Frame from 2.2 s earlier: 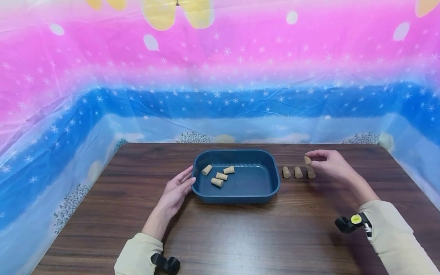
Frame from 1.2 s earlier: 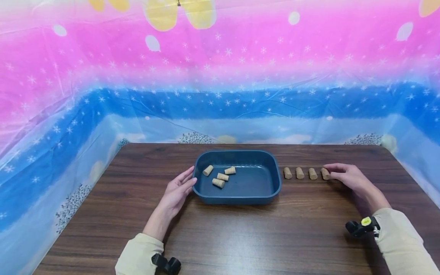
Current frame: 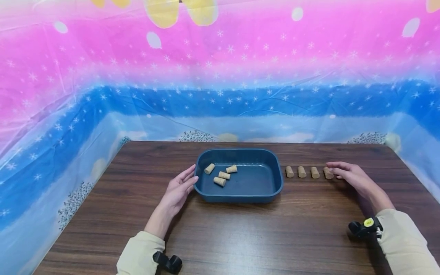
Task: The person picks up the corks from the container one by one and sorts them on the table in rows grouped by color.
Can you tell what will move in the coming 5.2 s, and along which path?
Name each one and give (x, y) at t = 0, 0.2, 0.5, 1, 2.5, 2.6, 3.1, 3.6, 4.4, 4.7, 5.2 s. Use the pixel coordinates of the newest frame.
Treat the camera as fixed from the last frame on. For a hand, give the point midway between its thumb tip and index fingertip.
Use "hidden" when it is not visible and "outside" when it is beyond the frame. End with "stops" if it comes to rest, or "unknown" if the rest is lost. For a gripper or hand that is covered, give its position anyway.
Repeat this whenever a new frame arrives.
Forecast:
light tan cork: (220, 181) (220, 181) (220, 181) (220, 181) (220, 181) (220, 181) (220, 182) (221, 183) (222, 175) (229, 171) (243, 171)
right hand: (319, 165) (319, 163) (321, 161) (302, 155) (216, 175) (214, 175) (214, 178) (215, 181) (217, 173) (225, 168) (237, 169)

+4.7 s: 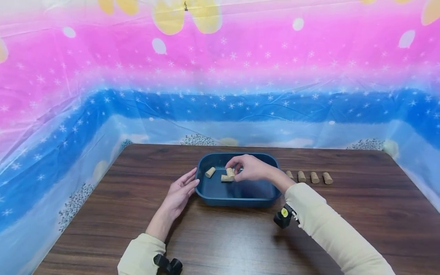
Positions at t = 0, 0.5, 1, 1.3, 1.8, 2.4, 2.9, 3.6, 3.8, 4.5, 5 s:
light tan cork: (230, 174) (244, 175) (259, 172) (272, 173) (286, 177) (294, 195) stops
right hand: (226, 171) (238, 172) (253, 170) (265, 171) (278, 175) (285, 192) (284, 192) (285, 193) (285, 192) (286, 192) (287, 171)

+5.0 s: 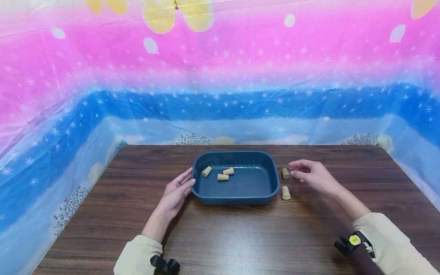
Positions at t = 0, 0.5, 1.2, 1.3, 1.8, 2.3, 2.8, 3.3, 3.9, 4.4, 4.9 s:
light tan cork: (228, 171) (228, 171) (228, 171) (228, 171) (228, 172) (230, 174) (232, 173) (232, 169) (242, 165) (256, 167) (267, 170)
right hand: (283, 168) (255, 164) (225, 167) (224, 167) (223, 168) (224, 172) (225, 171) (227, 167) (235, 163) (248, 164) (258, 168)

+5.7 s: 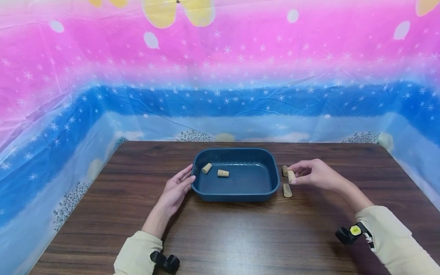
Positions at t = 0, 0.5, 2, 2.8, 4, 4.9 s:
light tan cork: (291, 176) (302, 189) stops
right hand: (282, 174) (292, 185) (295, 186) (296, 177) (223, 166) (219, 170)

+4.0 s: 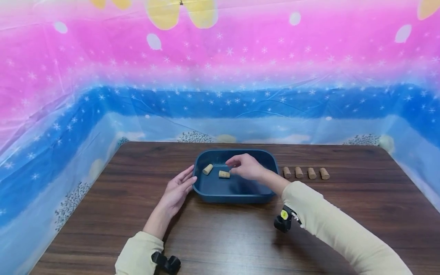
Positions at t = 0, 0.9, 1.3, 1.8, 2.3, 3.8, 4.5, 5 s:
light tan cork: (224, 174) (223, 176) (223, 176) (222, 175) (223, 177) (251, 163) (284, 164) (305, 172)
right hand: (224, 167) (220, 171) (216, 170) (217, 172) (216, 175) (244, 162) (275, 162) (295, 170)

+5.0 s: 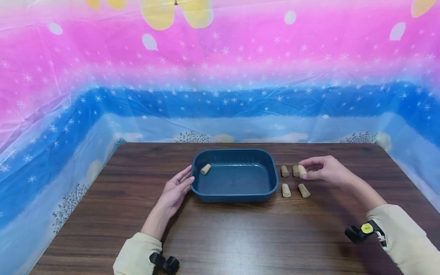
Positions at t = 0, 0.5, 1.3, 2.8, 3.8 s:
light tan cork: (302, 170) (315, 185) (315, 191) stops
right hand: (293, 168) (304, 181) (304, 188) (298, 174) (237, 163)

